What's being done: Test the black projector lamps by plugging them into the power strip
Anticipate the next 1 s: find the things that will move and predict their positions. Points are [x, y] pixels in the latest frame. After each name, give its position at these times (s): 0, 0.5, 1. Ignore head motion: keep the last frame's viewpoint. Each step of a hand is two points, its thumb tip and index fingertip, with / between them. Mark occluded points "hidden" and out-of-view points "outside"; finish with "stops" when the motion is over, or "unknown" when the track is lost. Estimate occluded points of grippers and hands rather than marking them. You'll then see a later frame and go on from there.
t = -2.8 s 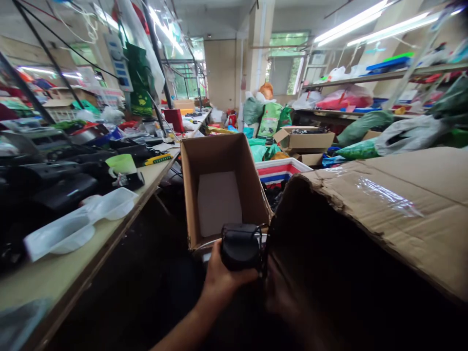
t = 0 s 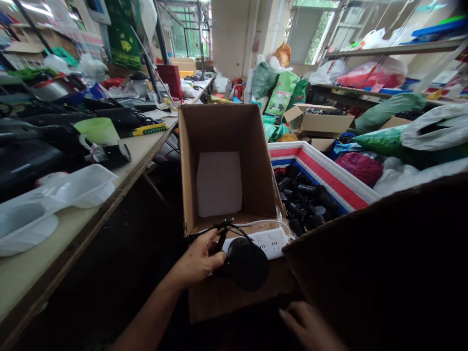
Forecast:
black projector lamp with cord: [245, 261] [259, 321] [197, 264]
left hand: [228, 256]/[234, 233] outside/[274, 296] [174, 289]/[175, 261]
right hand: [281, 301]/[285, 310] [249, 270]/[241, 261] unknown

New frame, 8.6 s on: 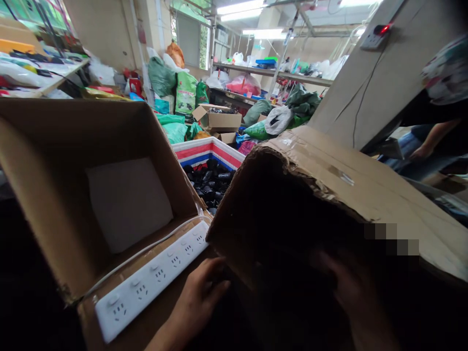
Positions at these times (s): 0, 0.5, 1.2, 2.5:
black projector lamp with cord: hidden [209, 304] [190, 306] [151, 285]
left hand: [225, 281]/[226, 261] [230, 318]/[226, 258] [197, 268]/[207, 281] [130, 295]/[137, 266]
right hand: [323, 250]/[319, 257] [218, 294]/[202, 294] [216, 257]/[220, 220] [183, 245]/[186, 245]

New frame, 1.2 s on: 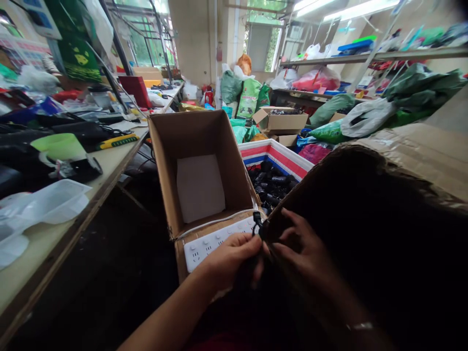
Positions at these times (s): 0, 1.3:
black projector lamp with cord: [252, 268] [218, 245]
left hand: [265, 238]/[269, 255] [211, 242]/[216, 225]
right hand: [275, 242]/[282, 212] [241, 227]/[242, 228]

